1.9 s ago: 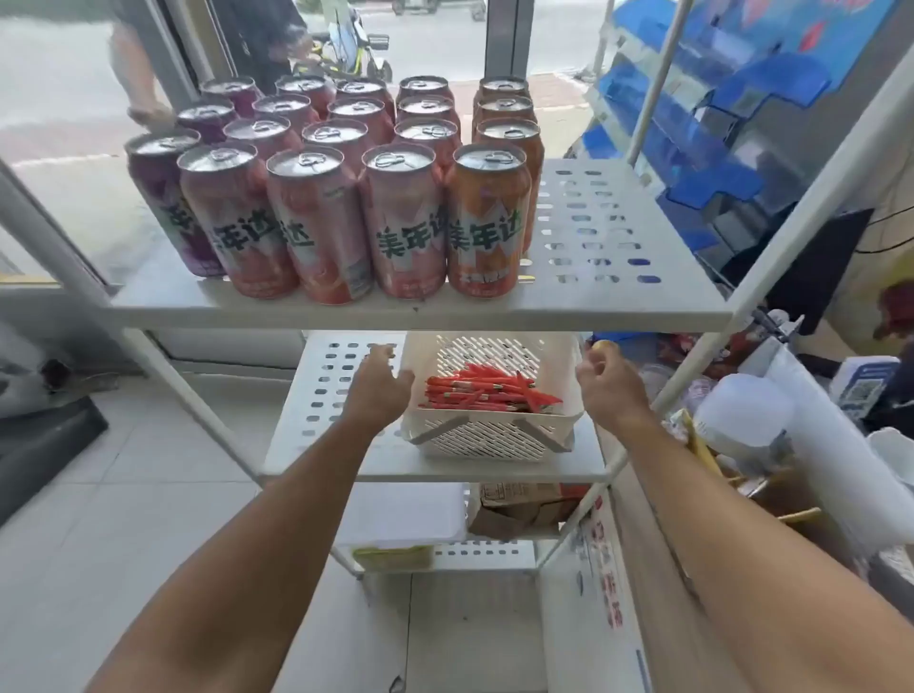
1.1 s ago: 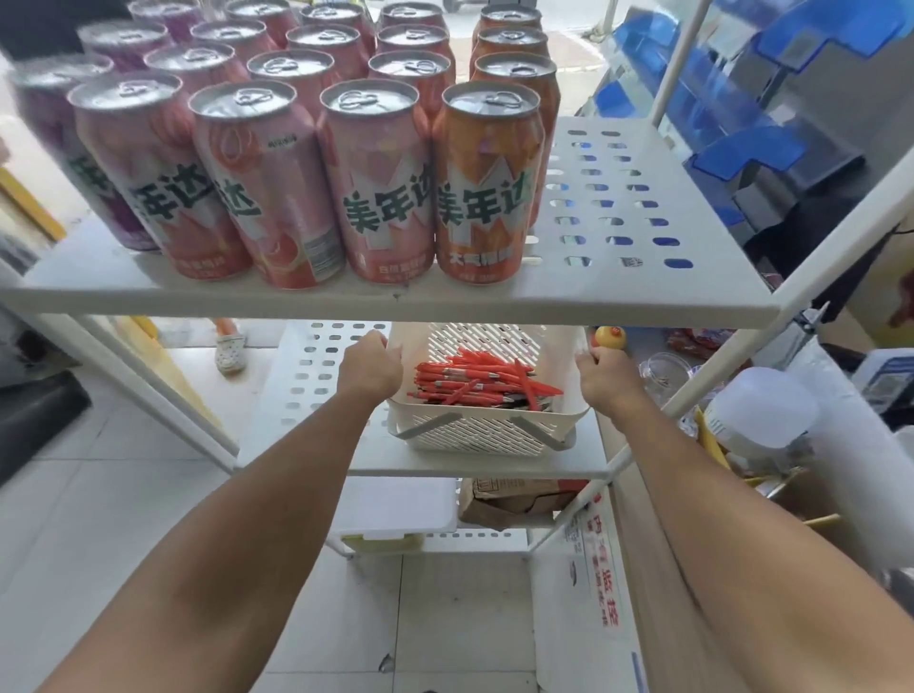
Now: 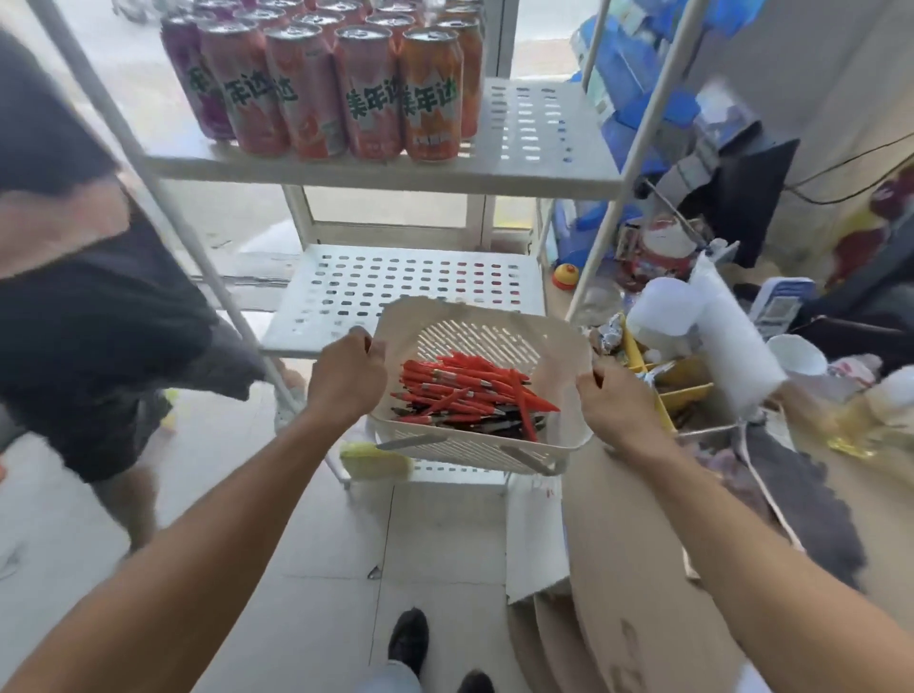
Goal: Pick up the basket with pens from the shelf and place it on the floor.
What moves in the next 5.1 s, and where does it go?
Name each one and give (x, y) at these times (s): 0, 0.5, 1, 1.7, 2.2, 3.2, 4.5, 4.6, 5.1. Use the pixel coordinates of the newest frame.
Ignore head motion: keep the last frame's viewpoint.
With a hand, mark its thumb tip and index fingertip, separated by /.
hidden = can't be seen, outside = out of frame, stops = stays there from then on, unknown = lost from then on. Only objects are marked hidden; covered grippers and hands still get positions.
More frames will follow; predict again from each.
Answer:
white plastic basket of pens: (480, 386) (641, 495) outside outside outside hidden hidden hidden hidden
left hand: (378, 334)/(371, 353) (538, 386)/(520, 406) outside/(888, 629) outside outside outside unknown
right hand: (582, 370)/(585, 400) (806, 534)/(788, 573) outside unknown

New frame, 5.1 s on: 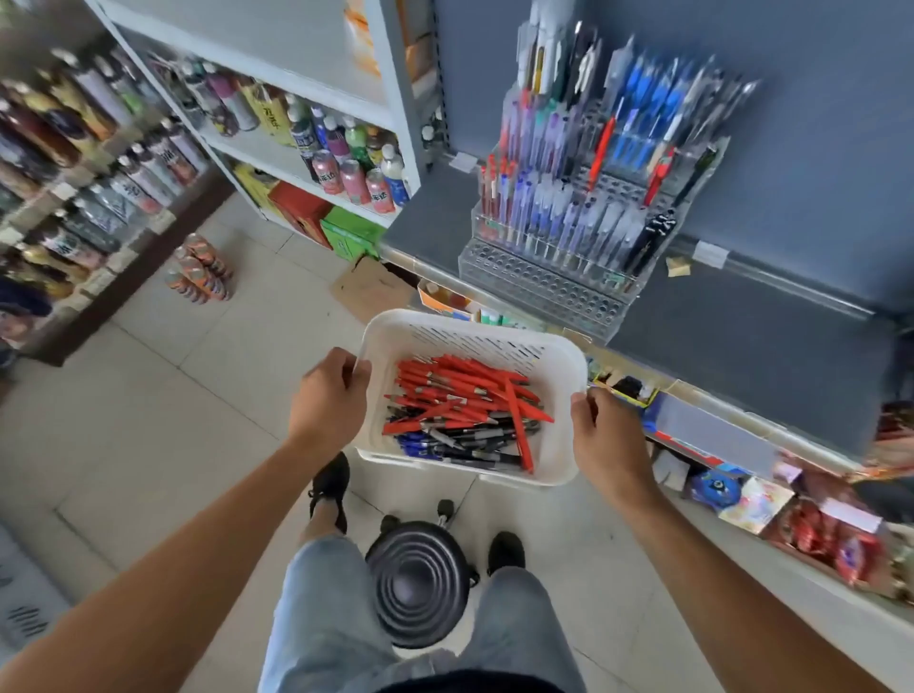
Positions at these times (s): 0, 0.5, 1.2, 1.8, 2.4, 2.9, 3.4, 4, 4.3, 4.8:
white plastic basket of pens: (470, 399) (433, 372) (458, 409) (471, 429) (479, 430) stops
left hand: (361, 356)/(359, 375) (361, 316)/(351, 327) (410, 373)/(404, 380) (433, 404)/(428, 408) (442, 407)/(438, 410) (446, 409)/(442, 410) (449, 410)/(444, 409) (453, 409)/(446, 404) (455, 399)/(450, 396) (456, 398)/(454, 397)
right hand: (579, 392)/(581, 422) (511, 395)/(502, 414) (515, 424)/(508, 434) (515, 442)/(513, 449) (521, 443)/(521, 450) (521, 447)/(524, 451) (522, 449)/(524, 450) (522, 448)/(523, 453) (519, 446)/(526, 448) (515, 442)/(520, 437)

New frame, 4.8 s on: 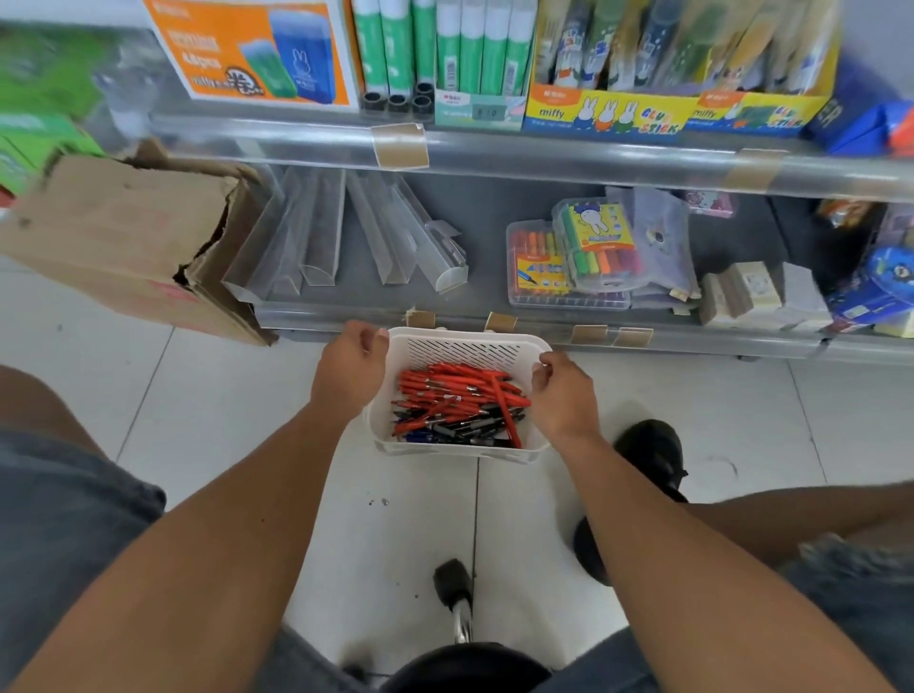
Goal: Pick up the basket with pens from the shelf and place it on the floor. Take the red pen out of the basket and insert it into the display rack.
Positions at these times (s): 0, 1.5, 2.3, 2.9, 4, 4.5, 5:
bunch of red pens: hidden (453, 356) (408, 340) (411, 345) (424, 358) stops
left hand: (378, 327)/(374, 334) (440, 334)/(451, 334) (411, 321)/(425, 319) (417, 332)/(426, 323) (427, 347)/(440, 334) (424, 355)/(431, 341) (424, 356)/(433, 341)
right hand: (542, 362)/(542, 354) (486, 328)/(483, 326) (506, 366)/(492, 366) (467, 373)/(467, 368) (450, 394)/(445, 391) (507, 385)/(495, 384) (499, 410)/(491, 404)

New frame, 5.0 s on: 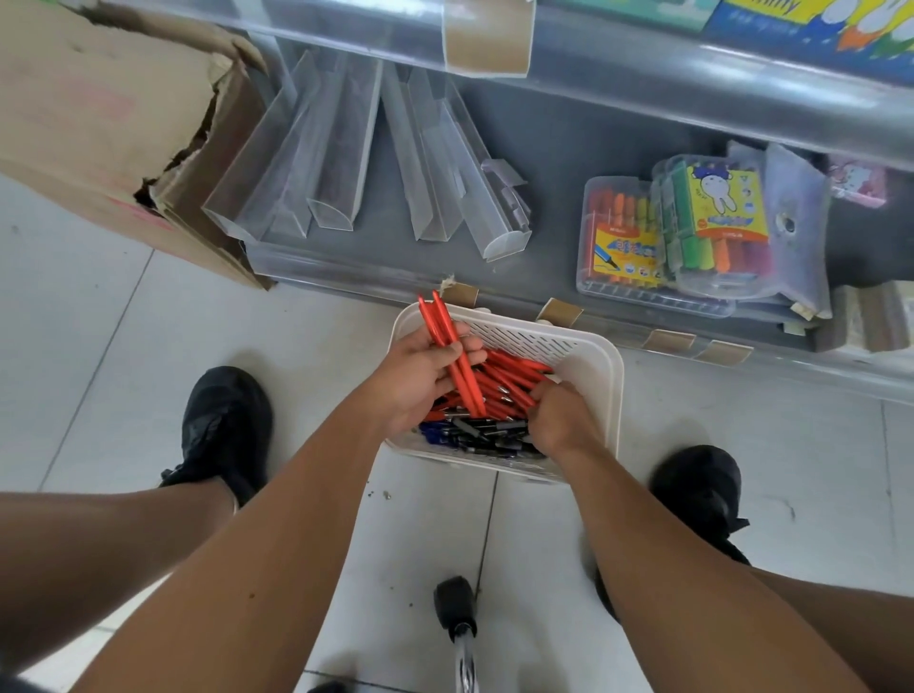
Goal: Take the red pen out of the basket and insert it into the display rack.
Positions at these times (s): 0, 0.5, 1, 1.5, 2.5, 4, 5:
bunch of red pens: (454, 356) (451, 366) (448, 368) (444, 364) (451, 362) (435, 359) (436, 369)
left hand: (460, 346)/(474, 328) (460, 360)/(473, 340) (461, 355)/(475, 338) (454, 350)/(467, 333) (463, 350)/(477, 334) (446, 341)/(455, 326) (467, 345)/(465, 336)
right hand: (537, 416)/(527, 405) (493, 399)/(494, 380) (514, 364)/(500, 369) (537, 418)/(525, 403) (472, 384)/(477, 370) (522, 402)/(519, 399) (449, 395)/(458, 401)

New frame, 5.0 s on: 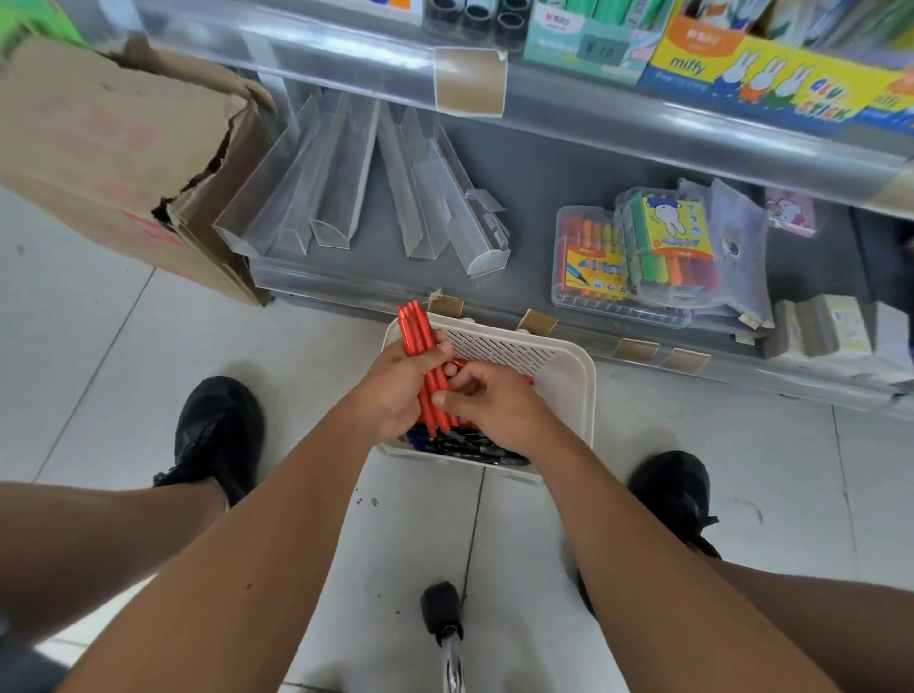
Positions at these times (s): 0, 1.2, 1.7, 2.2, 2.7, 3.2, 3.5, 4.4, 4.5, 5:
bunch of red pens: (426, 369) (425, 361) (420, 364) (419, 368) (426, 371) (429, 371) (427, 371) (430, 350) (429, 347) (429, 259)
red pen: hidden hidden hidden hidden hidden hidden (483, 387) (455, 345) (454, 342) (457, 259)
left hand: (453, 347)/(452, 338) (445, 344)/(454, 330) (443, 347)/(447, 331) (439, 346)/(441, 335) (447, 355)/(449, 343) (449, 357)/(448, 343) (447, 357)/(447, 342) (452, 330)/(463, 317) (453, 329)/(462, 312) (453, 231)/(463, 223)
right hand: (437, 392)/(445, 397) (509, 408)/(502, 383) (478, 376)/(471, 373) (484, 366)/(463, 372) (512, 390)/(494, 381) (506, 392)/(496, 380) (502, 404)/(494, 393) (459, 356)/(462, 347) (456, 353)/(457, 350) (479, 264)/(459, 267)

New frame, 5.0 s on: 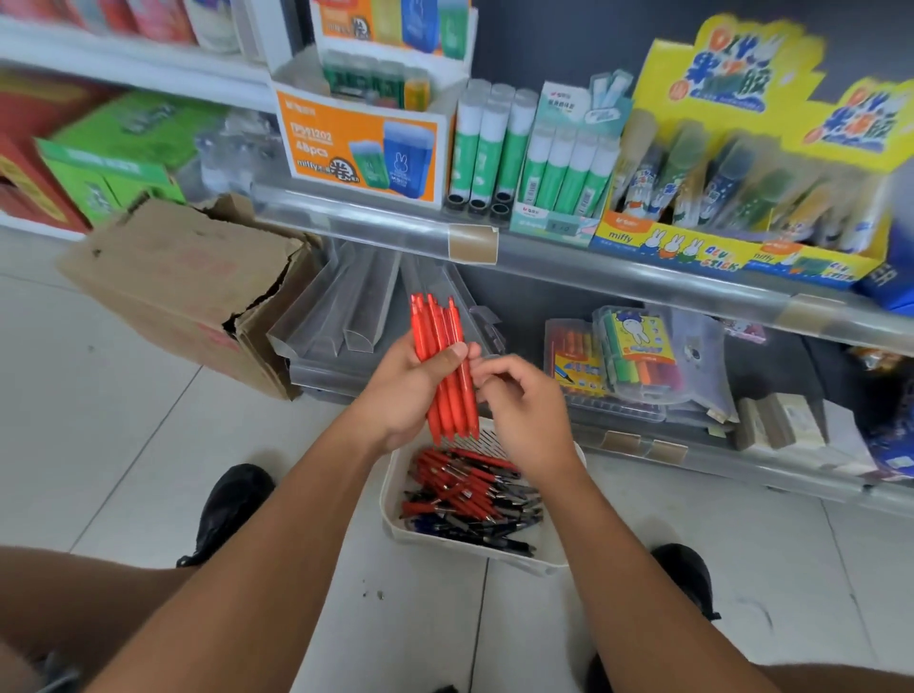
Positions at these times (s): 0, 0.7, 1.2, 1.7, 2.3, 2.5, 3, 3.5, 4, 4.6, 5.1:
bunch of red pens: (443, 367) outside outside outside outside outside outside outside outside outside outside
red pen: (464, 367) outside hidden hidden hidden hidden hidden hidden hidden hidden hidden
left hand: (461, 347)/(468, 341) outside outside outside outside outside outside outside outside outside outside
right hand: (480, 372)/(465, 374) outside outside outside outside outside outside unknown

